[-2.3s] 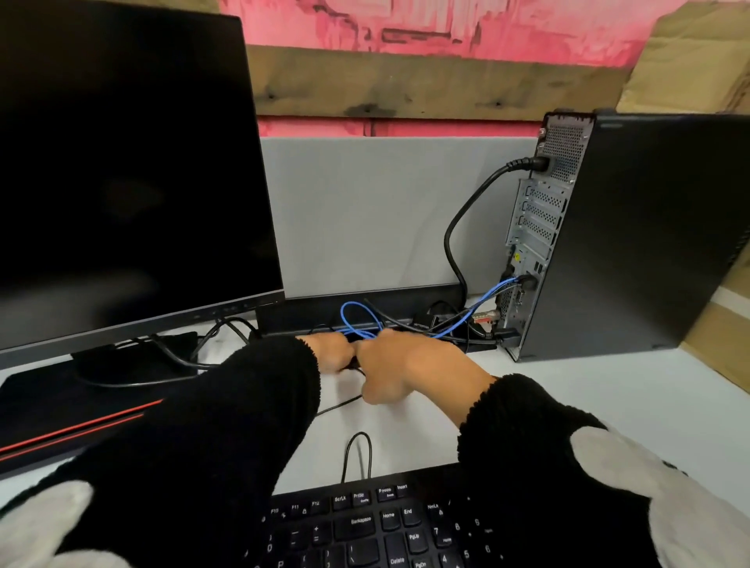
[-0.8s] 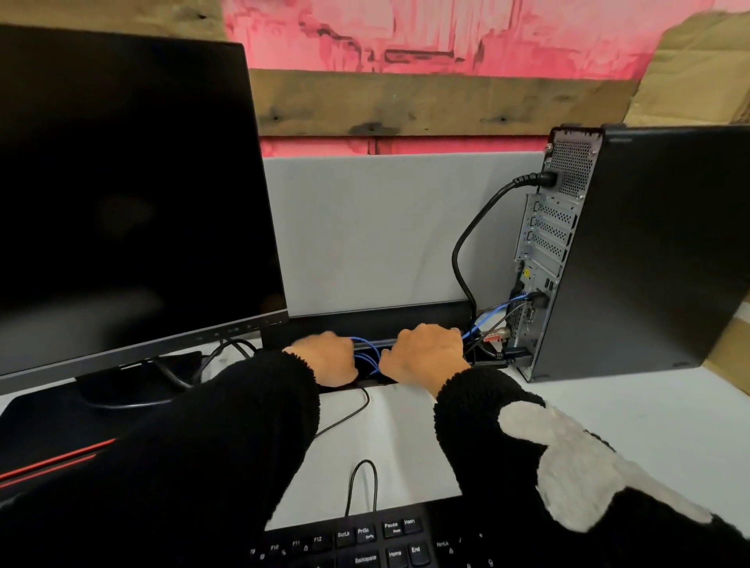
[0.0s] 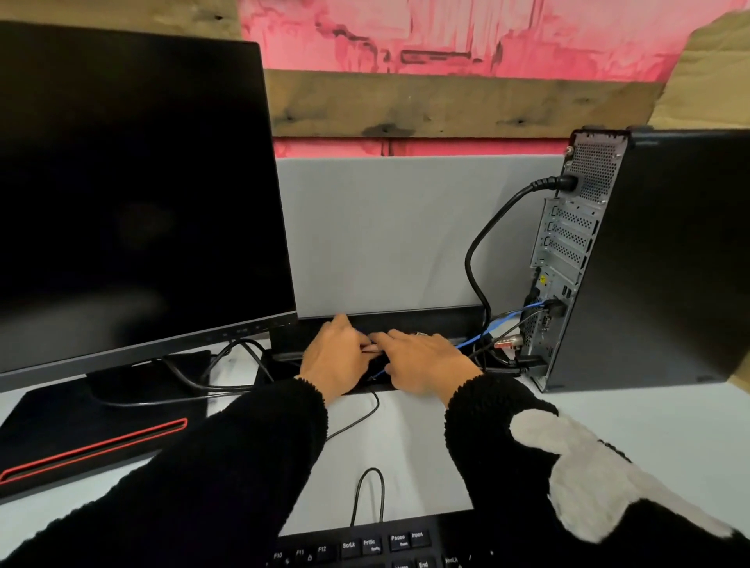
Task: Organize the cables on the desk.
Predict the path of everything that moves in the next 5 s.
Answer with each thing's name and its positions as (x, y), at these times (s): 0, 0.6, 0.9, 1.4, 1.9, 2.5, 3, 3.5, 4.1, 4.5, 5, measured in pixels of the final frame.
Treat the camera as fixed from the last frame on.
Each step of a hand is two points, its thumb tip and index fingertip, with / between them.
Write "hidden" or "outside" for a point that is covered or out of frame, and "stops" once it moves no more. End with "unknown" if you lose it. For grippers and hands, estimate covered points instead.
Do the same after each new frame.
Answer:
blue cable: (381, 369) (369, 366) (375, 369) (359, 365) (372, 368) (492, 333) (341, 371) (440, 358) (497, 333) (490, 334) (382, 364)
left hand: (377, 351)/(368, 346) (347, 376)/(351, 370) (345, 371)/(339, 361) (331, 370)/(321, 373) (349, 361)/(335, 356) (387, 368)/(388, 380) (321, 377)/(325, 391) (342, 377)/(334, 390) (364, 369)/(364, 382) (353, 370)/(349, 376) (373, 375)/(365, 374)
right hand: (387, 367)/(373, 341) (394, 373)/(400, 361) (406, 370)/(404, 354) (384, 376)/(394, 381) (401, 365)/(436, 352) (404, 366)/(412, 360) (352, 386)/(357, 401) (359, 373)/(370, 381) (378, 377)/(390, 377) (404, 361)/(414, 347) (406, 367)/(426, 367)

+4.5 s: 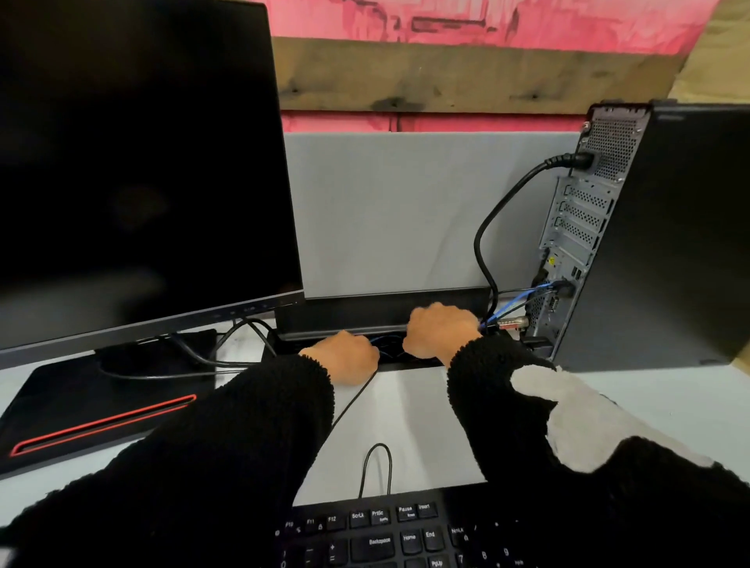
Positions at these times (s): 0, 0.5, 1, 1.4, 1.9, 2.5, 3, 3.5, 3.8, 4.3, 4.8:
blue cable: (497, 315) (388, 344) (370, 341) (491, 322) (482, 333) (496, 316) (378, 349) (381, 351) (379, 357) stops
thin black keyboard cable: (347, 409) (347, 409) (347, 409) (347, 409) (347, 409) (347, 409) (347, 409) (347, 409) (314, 482) (346, 412) (354, 415)
left hand: (358, 350)/(354, 356) (378, 355)/(370, 354) (382, 355)/(365, 380) (375, 344)/(364, 370) (367, 343)/(361, 361) (362, 341)/(347, 363) (337, 354)/(335, 360) (350, 346)/(338, 357) (346, 428)/(317, 434) (345, 307)/(345, 326) (349, 323)/(355, 330)
right hand: (409, 341)/(419, 327) (411, 347)/(431, 347) (405, 340)/(410, 330) (393, 351)/(407, 369) (390, 348)/(399, 365) (392, 343)/(398, 342) (408, 355)/(417, 357) (410, 359)/(413, 353) (379, 404)/(382, 416) (349, 449)/(362, 433) (359, 373)/(374, 362)

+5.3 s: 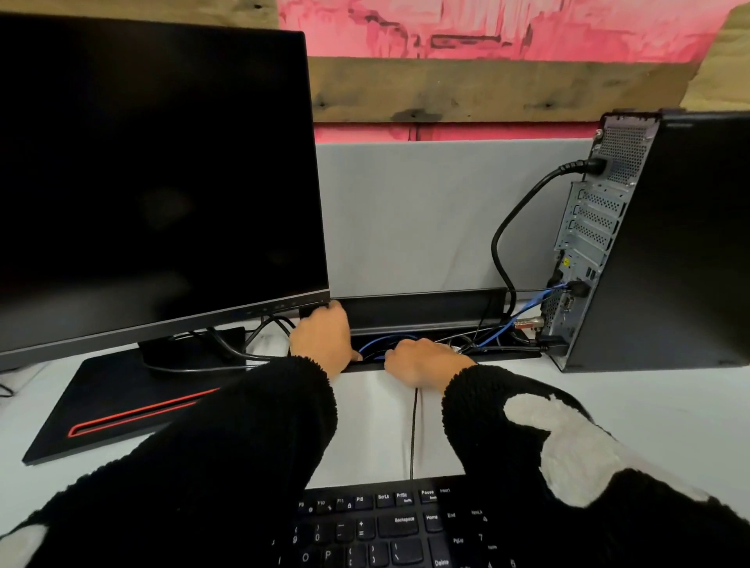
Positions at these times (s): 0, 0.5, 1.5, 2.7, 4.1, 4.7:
blue cable: (389, 340) (479, 341) (413, 367) (387, 346) (401, 338) (471, 350)
thin black keyboard cable: (415, 404) (430, 415) (424, 453) (424, 453) (434, 382) (443, 375)
black keyboard: (346, 531) (346, 531) outside (484, 541) stops
left hand: (358, 358)/(332, 326) (354, 350)/(349, 361) (381, 470)/(348, 473) (355, 347)/(340, 361) (344, 355)/(337, 353) (345, 349)/(358, 355)
right hand: (393, 359)/(398, 374) (391, 375)/(384, 369) (380, 481)/(392, 465) (424, 362)/(408, 355) (379, 352)/(386, 362) (444, 329)/(440, 342)

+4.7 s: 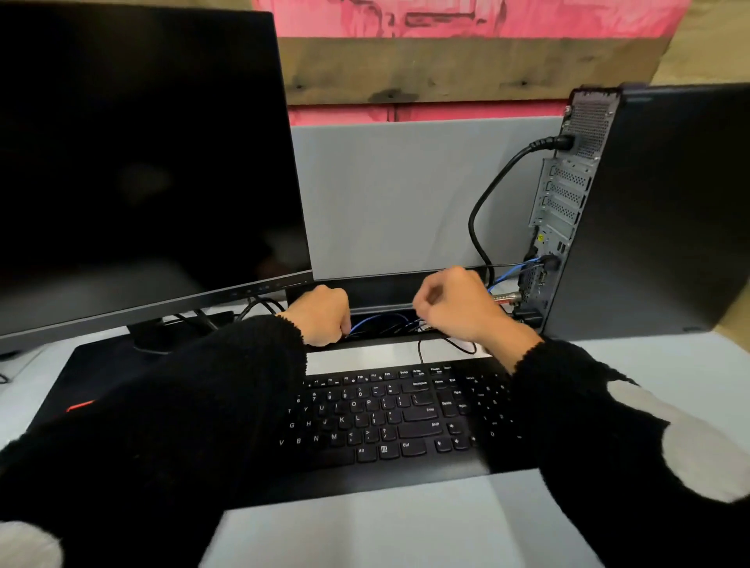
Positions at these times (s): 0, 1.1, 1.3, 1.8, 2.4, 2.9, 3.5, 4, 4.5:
blue cable: (387, 316) (387, 316) (387, 316) (387, 316) (387, 316) (430, 326) (386, 319) (459, 311) (396, 319)
thin black keyboard cable: (420, 345) (414, 359) (403, 356) (406, 348) (410, 348) (407, 345) hidden hidden hidden
black wired mouse with red wheel: hidden (535, 365) (542, 366) (608, 431) (591, 409) (591, 402) (590, 394) stops
left hand: (331, 328)/(344, 333) (396, 326)/(393, 316) (376, 332)/(372, 323) (374, 323)/(363, 340) (383, 328)/(373, 326) (329, 309)/(331, 311) (372, 325)/(346, 337) (336, 330)/(341, 337) (335, 330)/(333, 322)
right hand: (423, 305)/(420, 316) (524, 375)/(523, 345) (524, 373)/(531, 344) (568, 408)/(561, 385) (554, 387)/(550, 361) (461, 332)/(449, 320) (382, 329)/(401, 339) (364, 320)/(373, 327) (354, 330)/(367, 348)

